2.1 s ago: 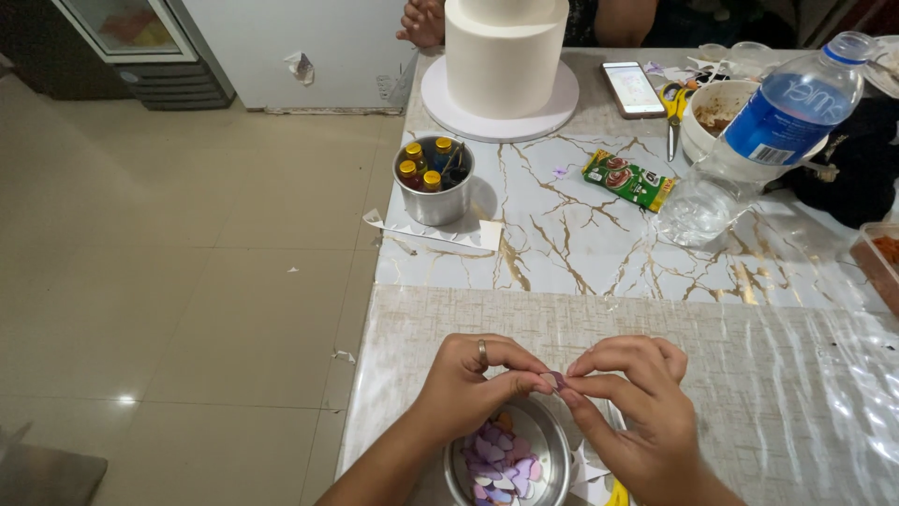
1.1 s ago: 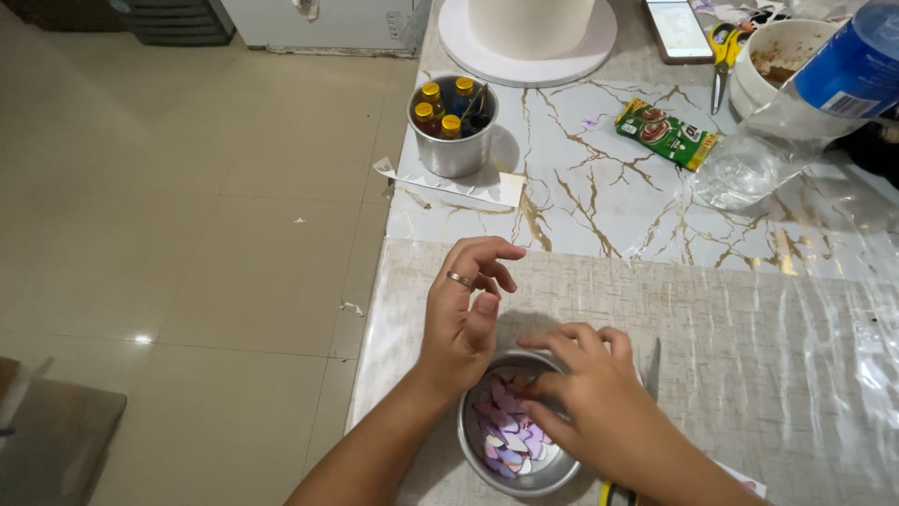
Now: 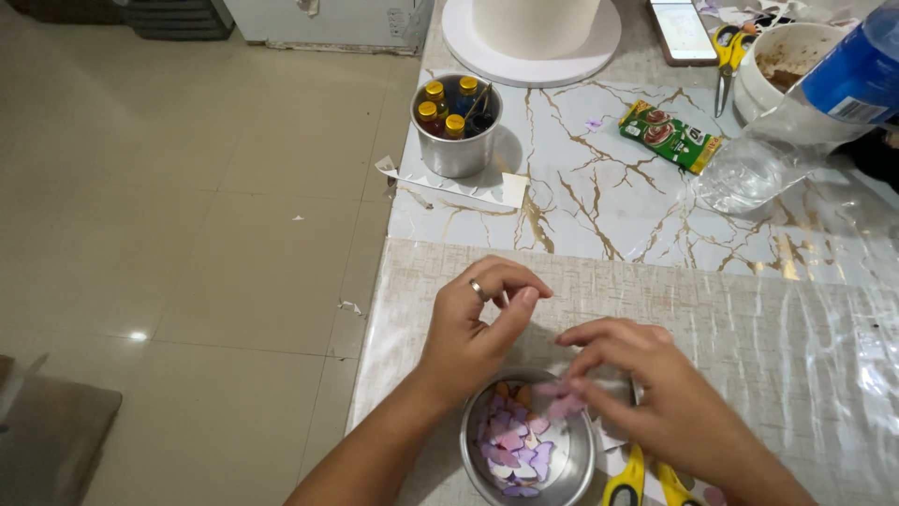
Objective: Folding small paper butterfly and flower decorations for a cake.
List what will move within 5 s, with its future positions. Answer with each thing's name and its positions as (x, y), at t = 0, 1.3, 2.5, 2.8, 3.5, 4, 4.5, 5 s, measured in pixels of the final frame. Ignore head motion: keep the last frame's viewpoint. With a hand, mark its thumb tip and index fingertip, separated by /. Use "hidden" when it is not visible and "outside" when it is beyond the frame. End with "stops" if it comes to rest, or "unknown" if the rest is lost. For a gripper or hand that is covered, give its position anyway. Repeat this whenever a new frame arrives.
small pink paper butterfly: (560, 401) (577, 347) (527, 384) (494, 422) hidden hidden hidden hidden
small purple paper butterfly: hidden hidden hidden hidden (557, 434) (586, 374) (590, 377) (581, 378)
left hand: (531, 296)/(542, 290) (568, 355)/(570, 340) (469, 254)/(473, 229) (474, 265)/(471, 238) (489, 268)/(491, 250) (568, 359)/(589, 376) (568, 380)/(591, 377) (568, 385)/(572, 383)
right hand: (579, 397)/(577, 387) (589, 370)/(586, 363) (543, 401)/(549, 394) (540, 422)/(547, 397) (567, 433)/(574, 431) (617, 372)/(622, 360) (616, 372)/(625, 359) (599, 385)/(605, 378)

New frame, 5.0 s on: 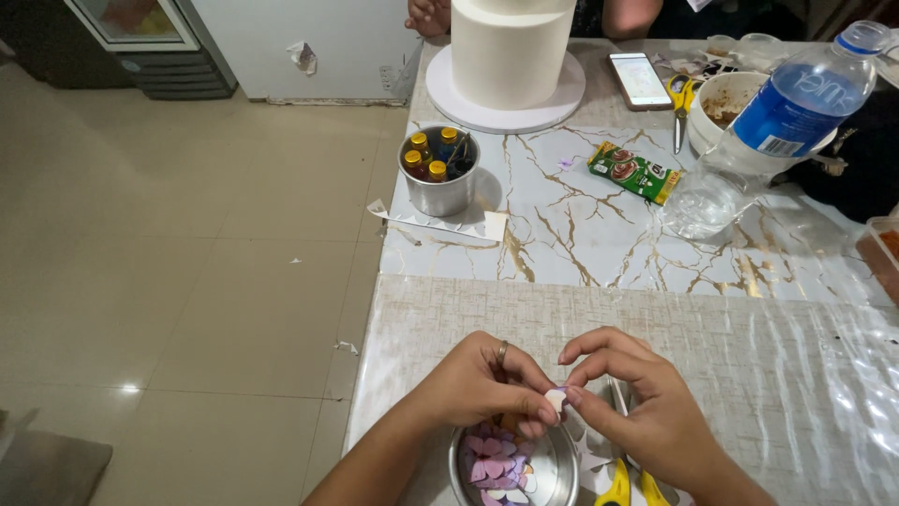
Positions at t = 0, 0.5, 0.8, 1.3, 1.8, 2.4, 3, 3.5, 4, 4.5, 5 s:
small purple paper butterfly: (558, 398) (557, 399) (562, 395) (485, 441) hidden hidden hidden hidden hidden hidden hidden
large lilac paper butterfly: hidden hidden hidden hidden hidden (569, 357) (563, 372) (560, 367) (561, 365) (558, 375) (492, 437)
left hand: (545, 404)/(550, 403) (545, 407)/(551, 402) (535, 394)/(547, 306) (471, 304)/(476, 265) (475, 304)/(486, 275) (539, 372)/(547, 320) (556, 388)/(561, 360) (557, 384)/(559, 352) (543, 375)/(559, 347) (515, 351)/(532, 310) (488, 323)/(491, 293)
right hand: (572, 402)/(577, 396) (572, 401)/(575, 394) (577, 393)/(579, 386) (517, 454)/(520, 438) (520, 469)/(523, 455) (596, 380)/(600, 388) (582, 375)/(590, 389) (576, 384)/(580, 366) (585, 383)/(575, 331) (576, 380)/(580, 350) (532, 439)/(536, 420)

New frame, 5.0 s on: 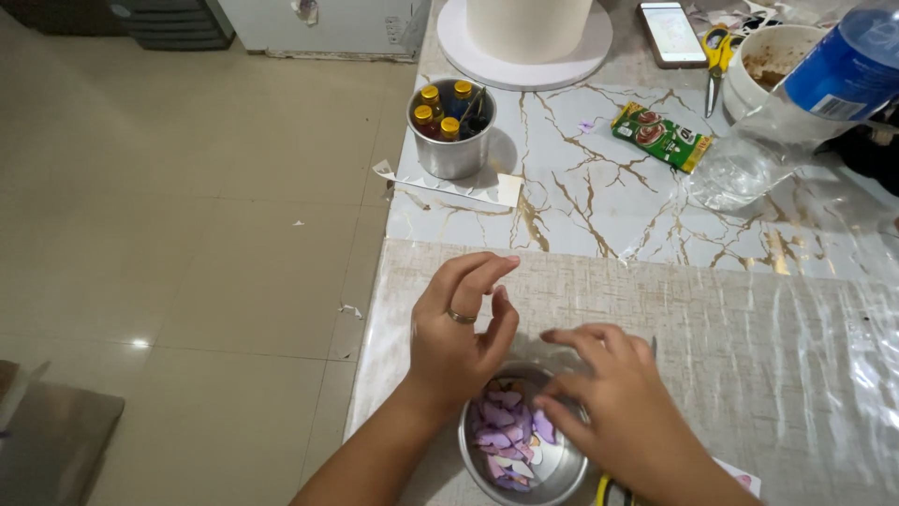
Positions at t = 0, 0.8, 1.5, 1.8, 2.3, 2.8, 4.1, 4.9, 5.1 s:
left hand: (502, 290)/(509, 258) (526, 313)/(539, 284) (528, 314)/(540, 288) (535, 315)/(543, 286) (568, 358)/(586, 310) (560, 359)/(575, 334) (553, 354)/(537, 337) (554, 340)/(526, 341) (554, 347)/(534, 318)
right hand: (543, 411)/(549, 392) (542, 418)/(536, 369) (548, 409)/(552, 394) (590, 356)/(592, 349) (595, 333)/(582, 329) (592, 387)/(593, 342) (598, 366)/(609, 347) (592, 360)/(588, 346) (595, 358)/(592, 346)

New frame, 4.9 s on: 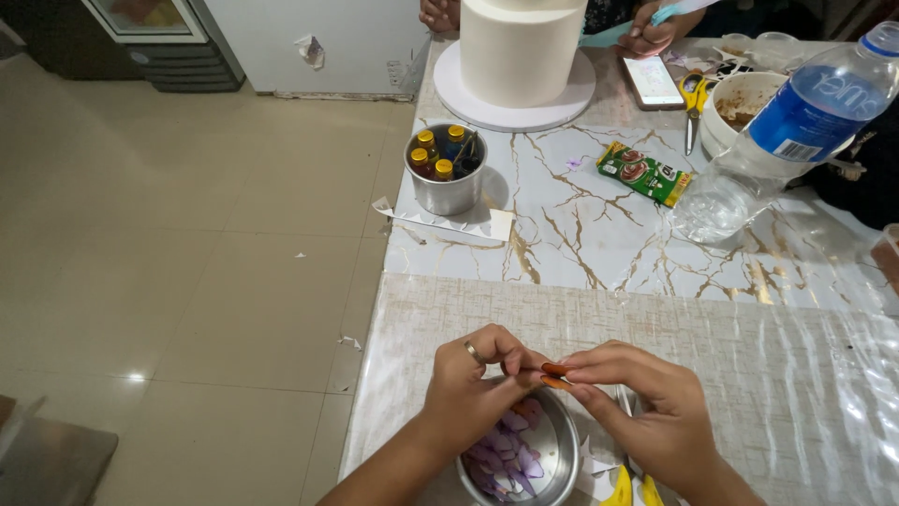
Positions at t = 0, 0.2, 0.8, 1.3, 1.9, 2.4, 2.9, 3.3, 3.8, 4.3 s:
orange paper butterfly: (555, 375) (554, 378) (496, 435) (496, 435) (496, 435) (496, 435) (496, 435) (496, 435) hidden hidden
orange paper butterfly: hidden hidden hidden (518, 402) (551, 378) (556, 365) (552, 379) (523, 406) (505, 439) (505, 439)
left hand: (537, 372)/(511, 373) (538, 379)/(519, 351) (488, 364)/(483, 294) (507, 362)/(513, 321) (560, 400)/(564, 348) (544, 382)/(556, 358) (554, 400)/(563, 360) (500, 383)/(477, 310) (487, 373)/(479, 316) (496, 369)/(496, 322)
right hand: (574, 392)/(569, 378) (578, 390)/(575, 377) (532, 418)/(538, 407) (542, 426)/(539, 409) (569, 381)/(573, 397) (598, 354)/(576, 378) (573, 376)/(574, 364) (550, 406)/(551, 398) (535, 418)/(545, 404) (547, 431)/(516, 389)

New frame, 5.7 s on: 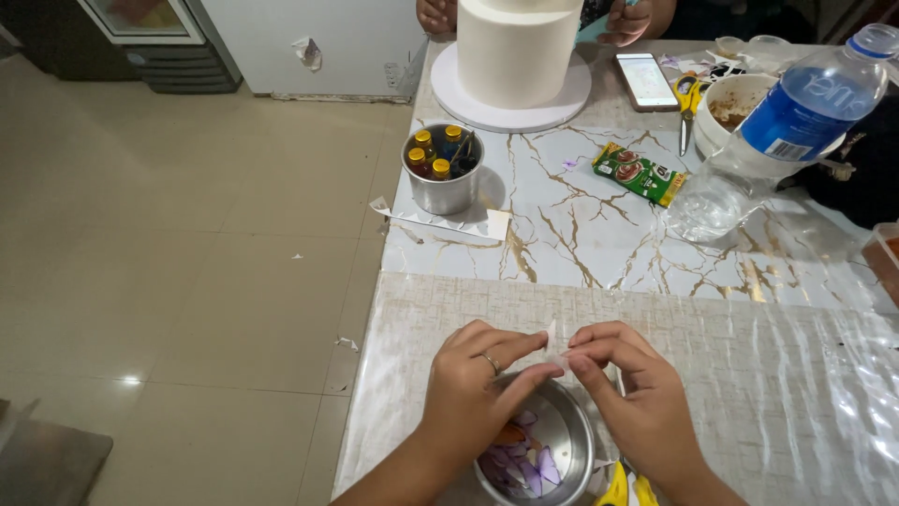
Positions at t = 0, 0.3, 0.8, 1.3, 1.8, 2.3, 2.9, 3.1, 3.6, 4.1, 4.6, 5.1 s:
pink paper butterfly: (555, 349) (556, 354) (556, 354) (561, 351) (558, 347) (563, 347) (504, 422) (504, 422) hidden hidden hidden hidden
bunch of purple paper butterflies: hidden hidden hidden hidden hidden hidden hidden (532, 463) (546, 398) (583, 360) (587, 347) (576, 371)
pink paper butterfly: hidden hidden hidden hidden hidden hidden hidden hidden (528, 416) (556, 375) (530, 346) (517, 319)
pale pink paper butterfly: hidden hidden hidden hidden hidden hidden hidden hidden hidden (562, 382) (537, 350) (522, 322)
left hand: (555, 378)/(543, 338) (551, 376)/(548, 345) (541, 369)/(548, 352) (561, 398)/(553, 353) (540, 365)/(544, 348) (535, 360)/(537, 334) (463, 310)/(479, 291) (467, 312)/(487, 297) (486, 321)/(509, 321) (543, 368)/(539, 345) (519, 349)/(517, 338) (507, 323)/(507, 314)
right hand: (575, 365)/(571, 365) (570, 364)/(566, 364) (560, 369)/(568, 354) (563, 370)/(566, 369) (577, 358)/(576, 350) (575, 359)/(579, 348) (533, 433)/(521, 403) (530, 432)/(530, 417) (565, 414)/(574, 406) (606, 373)/(606, 375) (597, 357)/(604, 356) (580, 361)/(600, 338)

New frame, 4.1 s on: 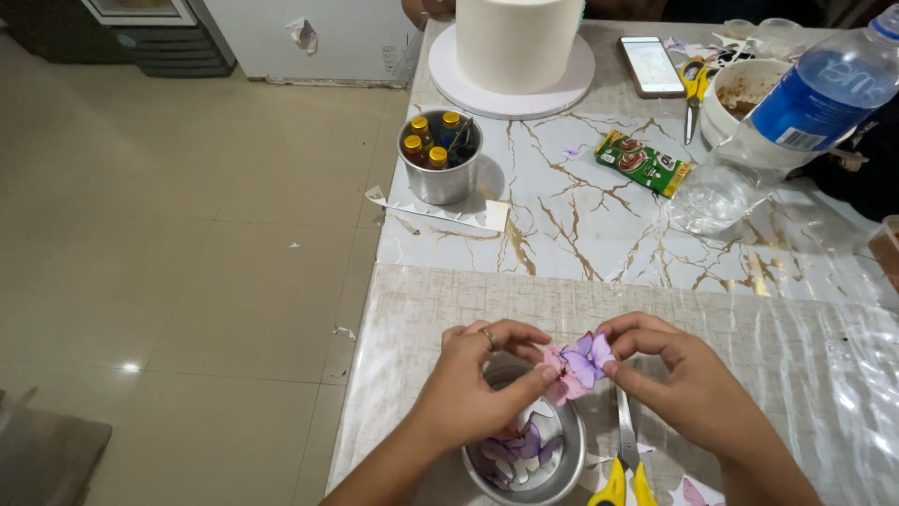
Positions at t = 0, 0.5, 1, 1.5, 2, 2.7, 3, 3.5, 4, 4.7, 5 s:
bunch of purple paper butterflies: (587, 360) (591, 347) (579, 373) (565, 366) stops
pink paper butterfly: (559, 375) (533, 344) (519, 316) (557, 340) (549, 320) (565, 352) (565, 352) (571, 363) (571, 367) (538, 400) (518, 420)
pale pink paper butterfly: (565, 382) (540, 349) (525, 319) (567, 348) (576, 328) (582, 334) (586, 337) (601, 327) (601, 333) (627, 313) (621, 329)
left hand: (545, 368)/(542, 344) (522, 347)/(519, 336) (510, 320)/(510, 311) (552, 341)/(552, 320) (542, 322)/(541, 312) (558, 351)/(556, 322) (563, 382)/(560, 330) (567, 388)/(569, 349) (571, 387)/(570, 357) (528, 419)/(547, 386) (491, 474)/(523, 414)
right hand: (610, 373)/(610, 374) (601, 355)/(608, 354) (583, 360)/(604, 336) (576, 344)/(569, 337) (577, 355)/(571, 330) (580, 368)/(581, 349) (583, 366)/(583, 348) (581, 374)/(592, 339) (582, 369)/(592, 344) (616, 340)/(613, 317) (606, 341)/(636, 295)

